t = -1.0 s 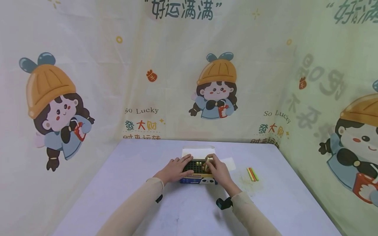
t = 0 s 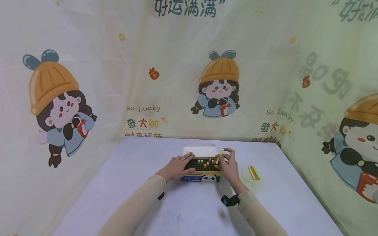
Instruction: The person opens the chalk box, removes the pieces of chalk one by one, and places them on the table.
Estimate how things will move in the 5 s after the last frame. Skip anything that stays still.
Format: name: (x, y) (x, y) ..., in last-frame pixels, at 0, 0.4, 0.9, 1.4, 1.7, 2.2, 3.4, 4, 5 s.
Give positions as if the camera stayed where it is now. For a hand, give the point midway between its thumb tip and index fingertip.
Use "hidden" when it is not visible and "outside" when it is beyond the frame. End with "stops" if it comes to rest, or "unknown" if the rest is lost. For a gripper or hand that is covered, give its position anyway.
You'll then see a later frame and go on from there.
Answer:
pale yellow chalk stick: (219, 157) (238, 151) (245, 165) (249, 172) (250, 172) hidden (252, 174) stops
right hand: (222, 153) (241, 150) (247, 169) (254, 176) (255, 175) (252, 165) (204, 168) (203, 167) (204, 161)

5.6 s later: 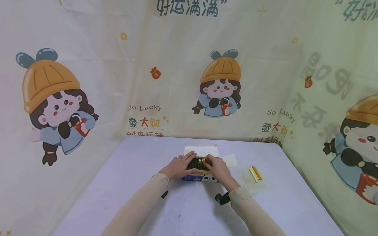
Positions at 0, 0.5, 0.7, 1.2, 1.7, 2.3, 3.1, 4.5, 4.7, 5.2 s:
orange chalk stick: (204, 162) (205, 161) (204, 160) (203, 157) (207, 155) (213, 153) (219, 155) (232, 162) (234, 165) (242, 168)
right hand: (204, 165) (204, 163) (204, 164) (204, 162) (206, 159) (211, 156) (220, 158) (233, 166) (235, 169) (245, 172)

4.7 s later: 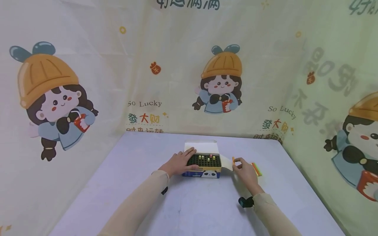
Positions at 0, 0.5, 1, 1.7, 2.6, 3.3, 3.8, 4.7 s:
orange chalk stick: (234, 162) (242, 165) (248, 168) (250, 169) (249, 168) (251, 172) stops
right hand: (235, 166) (245, 169) (254, 171) (258, 173) (254, 167) (223, 146) (199, 159) (199, 159)

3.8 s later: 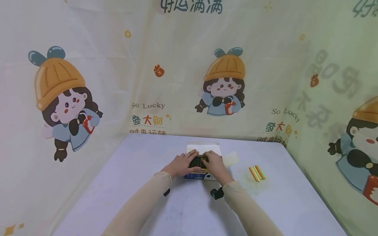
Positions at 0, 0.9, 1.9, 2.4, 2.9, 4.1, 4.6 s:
yellow chalk stick: (203, 158) (203, 158) (203, 156) (204, 154) (206, 152) (223, 150) (231, 153)
right hand: (201, 160) (201, 160) (202, 156) (203, 156) (206, 154) (224, 153) (232, 156)

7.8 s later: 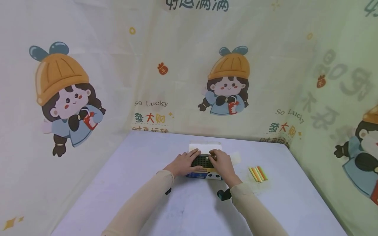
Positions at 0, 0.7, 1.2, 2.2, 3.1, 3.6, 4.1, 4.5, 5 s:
pale yellow-green chalk stick: (207, 159) (207, 159) (207, 157) (209, 155) (216, 154) (243, 152) (248, 164) (248, 170) (250, 171)
right hand: (209, 157) (207, 161) (207, 158) (208, 156) (220, 149) (243, 149) (251, 166) (252, 173) (253, 174)

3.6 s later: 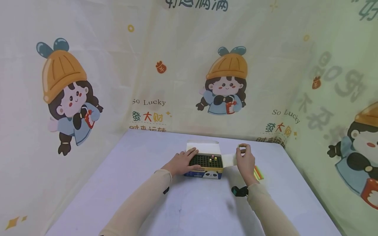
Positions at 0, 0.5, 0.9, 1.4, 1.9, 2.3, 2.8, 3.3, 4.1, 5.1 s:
pale yellow-green chalk stick: (241, 151) (245, 163) (245, 169) (247, 170) (247, 171) stops
light yellow chalk stick: (210, 160) (210, 160) (210, 160) (210, 160) (210, 160) (210, 160) (210, 160) (210, 160) (211, 158) (215, 153)
right hand: (240, 148) (248, 165) (249, 172) (250, 173) (250, 168) (241, 148) (211, 156) (209, 162) (211, 157) (215, 154)

